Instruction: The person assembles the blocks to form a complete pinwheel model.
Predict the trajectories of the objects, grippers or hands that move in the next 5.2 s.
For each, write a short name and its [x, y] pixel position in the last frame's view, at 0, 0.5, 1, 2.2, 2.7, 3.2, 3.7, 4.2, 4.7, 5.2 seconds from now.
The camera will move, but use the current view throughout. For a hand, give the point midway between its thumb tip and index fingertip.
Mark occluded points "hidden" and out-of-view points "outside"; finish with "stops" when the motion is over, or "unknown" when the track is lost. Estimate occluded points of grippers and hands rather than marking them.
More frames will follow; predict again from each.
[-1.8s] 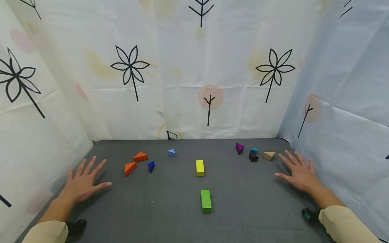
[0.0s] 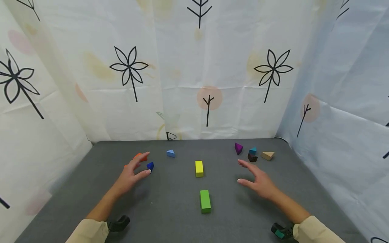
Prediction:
green rectangular block: [205, 201] [205, 201] [205, 201] [205, 201] [205, 199] [206, 190] [203, 189] stops
left hand: [148, 162] [165, 160] [182, 164] [197, 168] [197, 169] [197, 172] [197, 173] [197, 172] [197, 172] [201, 181]
right hand: [238, 171] [222, 177] [211, 190] [204, 201] [204, 199] [205, 189] [203, 189] stops

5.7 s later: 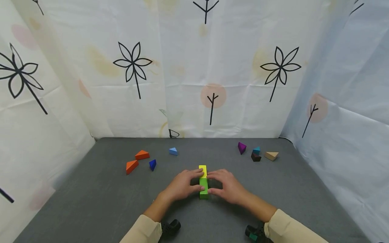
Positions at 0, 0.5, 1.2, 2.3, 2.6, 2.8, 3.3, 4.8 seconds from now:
purple triangular block: [242, 147] [242, 147] [242, 147] [242, 149] [242, 149] [239, 151] [228, 152] [216, 157]
right hand: [206, 185] [222, 161] [238, 149] [239, 150] [238, 150] [235, 150] [224, 153] [218, 156]

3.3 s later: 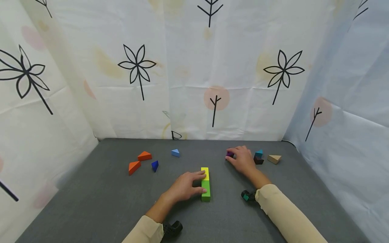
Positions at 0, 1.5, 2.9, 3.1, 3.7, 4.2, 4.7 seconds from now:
purple triangular block: [230, 155] [218, 159] stops
dark brown triangular block: [259, 161] [259, 161] [257, 159] [257, 159] [255, 156] [240, 147] [227, 146]
right hand: [226, 155] [221, 158] [256, 159] [255, 159] [253, 155] [240, 147] [227, 145]

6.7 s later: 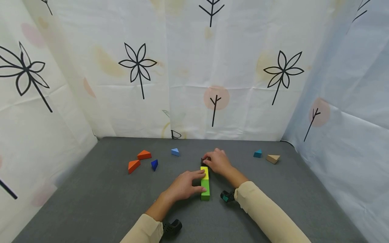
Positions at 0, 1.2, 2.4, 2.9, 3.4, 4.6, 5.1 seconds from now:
purple triangular block: hidden hidden hidden hidden [217, 159] [211, 160] [208, 161]
right hand: [202, 162] [203, 164] [201, 165] [206, 160] [214, 159] [211, 160] [209, 162]

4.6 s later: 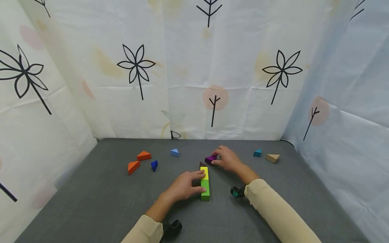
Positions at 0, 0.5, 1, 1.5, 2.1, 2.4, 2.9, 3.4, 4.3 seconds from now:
right hand: [211, 161] [208, 163] [209, 161] [208, 162] [208, 163] [208, 163] [213, 158] [227, 149] [251, 149]

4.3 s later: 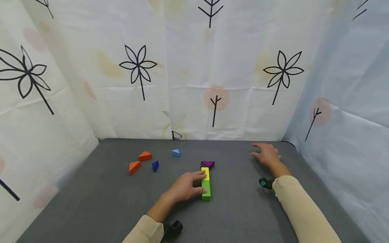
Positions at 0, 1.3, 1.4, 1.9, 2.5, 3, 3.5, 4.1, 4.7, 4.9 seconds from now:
teal triangular block: hidden [247, 149] [244, 148] [232, 145] [217, 150] [208, 155] [207, 159] stops
right hand: [253, 149] [246, 148] [244, 147] [231, 145] [216, 150] [207, 155] [206, 155] stops

